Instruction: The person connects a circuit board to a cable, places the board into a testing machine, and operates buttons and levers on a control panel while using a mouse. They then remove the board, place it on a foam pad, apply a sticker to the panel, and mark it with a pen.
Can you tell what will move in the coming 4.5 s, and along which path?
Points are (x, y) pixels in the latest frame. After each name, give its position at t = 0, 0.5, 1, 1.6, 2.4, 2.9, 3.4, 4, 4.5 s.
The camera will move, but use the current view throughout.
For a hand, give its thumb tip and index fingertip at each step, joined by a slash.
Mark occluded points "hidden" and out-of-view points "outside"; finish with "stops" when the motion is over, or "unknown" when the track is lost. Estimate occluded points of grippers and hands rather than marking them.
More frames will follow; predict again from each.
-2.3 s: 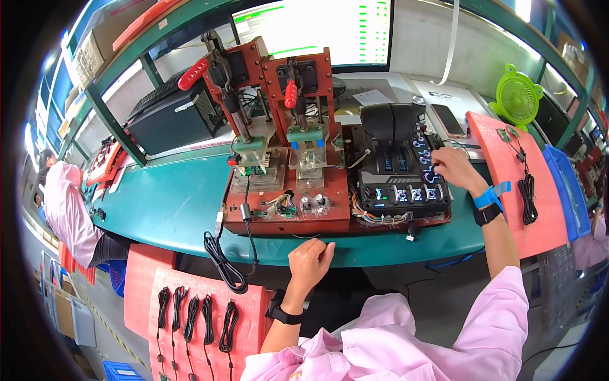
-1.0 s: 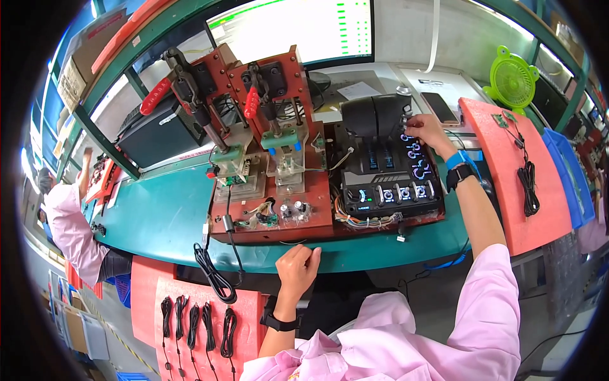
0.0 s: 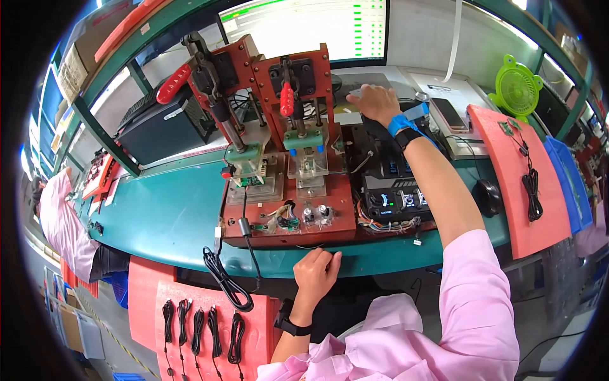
black throttle lever: (403, 110) (412, 112) (410, 115) (408, 129) (407, 110) (408, 111) (408, 110) (409, 110) (404, 116)
right hand: (346, 97)/(367, 94) (350, 107)/(369, 105) (366, 162)/(368, 118) (394, 153)/(405, 108) (351, 114)/(366, 107) (347, 107)/(362, 108) (348, 105)/(361, 105) (350, 105)/(360, 107) (484, 152)/(487, 141)

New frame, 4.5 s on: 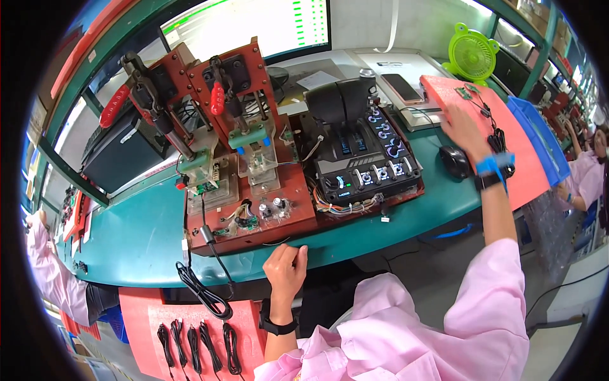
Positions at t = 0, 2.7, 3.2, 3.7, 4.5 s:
right hand: (443, 119)/(446, 108) (451, 160)/(454, 148) stops

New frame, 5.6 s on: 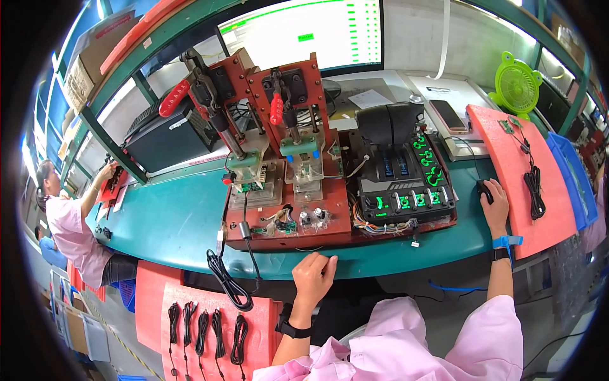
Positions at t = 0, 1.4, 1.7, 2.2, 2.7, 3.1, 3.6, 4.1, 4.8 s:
green circuit board with coiled black cable: (245, 230) (248, 227) (236, 233) (240, 228) (236, 237) (247, 228) (239, 206) (255, 221) (234, 336)
red-handled toggle clamp lever: (174, 98) (174, 98) (174, 98) (174, 98) (173, 21) (218, 29) stops
left hand: (334, 256)/(325, 268) (224, 261)/(220, 271) (217, 261)/(211, 268) (165, 176)/(148, 138) (163, 17)/(162, 14) (155, 139)/(153, 139) (237, 190)/(240, 164) (254, 179)/(259, 162) (243, 295)/(240, 274)
right hand: (485, 195)/(487, 181) (502, 199)/(504, 194) (345, 279)/(342, 270) (282, 296)/(265, 271) (261, 296)/(251, 263) (269, 304)/(250, 271) (264, 279)/(246, 230) (285, 293)/(266, 258) (276, 360)/(258, 357)

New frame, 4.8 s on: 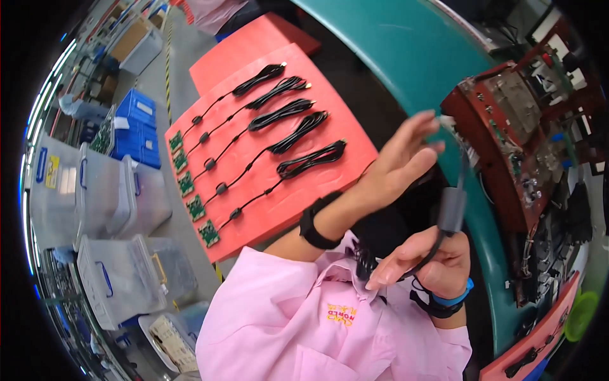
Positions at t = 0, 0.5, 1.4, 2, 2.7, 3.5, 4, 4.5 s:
green circuit board with coiled black cable: (451, 210) (517, 257) (315, 170) (320, 179) (308, 171) (316, 177) stops
green circuit board with coiled black cable: (544, 343) (544, 343) (544, 343) (544, 343) (544, 343) (549, 330) (549, 332) hidden
left hand: (430, 153)/(436, 130) (422, 244)/(429, 255) (260, 230)/(247, 228) (251, 233)/(248, 211) (271, 208)/(268, 195) (471, 220)/(466, 218) (472, 223)/(467, 222) (496, 254)/(502, 235)
right hand: (425, 273)/(396, 241) (439, 294)/(427, 281) (356, 177)/(367, 158) (359, 169)/(371, 143) (366, 202)/(372, 187) (526, 350)/(522, 353) (534, 343)/(531, 346) unknown

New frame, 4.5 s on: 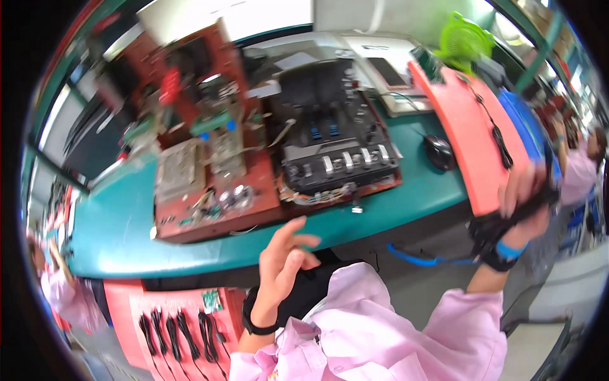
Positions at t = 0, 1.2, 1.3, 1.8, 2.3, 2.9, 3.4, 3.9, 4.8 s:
green circuit board with coiled black cable: (490, 71) (232, 294) (228, 292) (180, 217) (182, 214) (184, 217) (187, 221) (191, 214) (193, 203)
left hand: (298, 249)/(296, 222) (184, 300)/(169, 259) (176, 291)/(165, 250) (166, 183)/(168, 156) (171, 179)/(179, 155) (166, 177)/(178, 157) unknown
right hand: (545, 204)/(530, 159) (248, 297)/(255, 297) (247, 298)/(251, 299) (208, 290)/(187, 253) (204, 282)/(186, 245) (212, 276)/(194, 252) (244, 278)/(228, 258) (243, 284)/(232, 281) (235, 282)/(233, 278)

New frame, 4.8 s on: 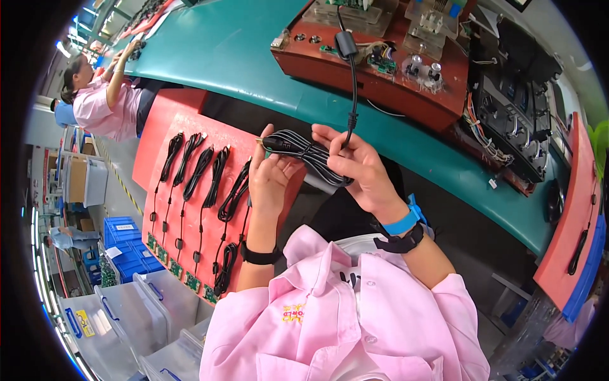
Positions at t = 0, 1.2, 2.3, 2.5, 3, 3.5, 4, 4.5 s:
green circuit board with coiled black cable: (345, 45) (345, 44) (334, 51) (360, 50) (344, 41) (346, 47) stops
left hand: (274, 152)/(273, 128) (225, 140)/(237, 141) (275, 62)/(256, 62) (298, 44)/(279, 47) (291, 38)/(273, 26) (275, 48)/(264, 39) (236, 59)/(228, 47) (157, 260)/(158, 265)
right hand: (332, 157)/(331, 152) (335, 120)/(322, 108) (330, 124)/(323, 128) (370, 152)/(361, 166) outside outside (373, 193)/(377, 185) (326, 169)/(331, 166)

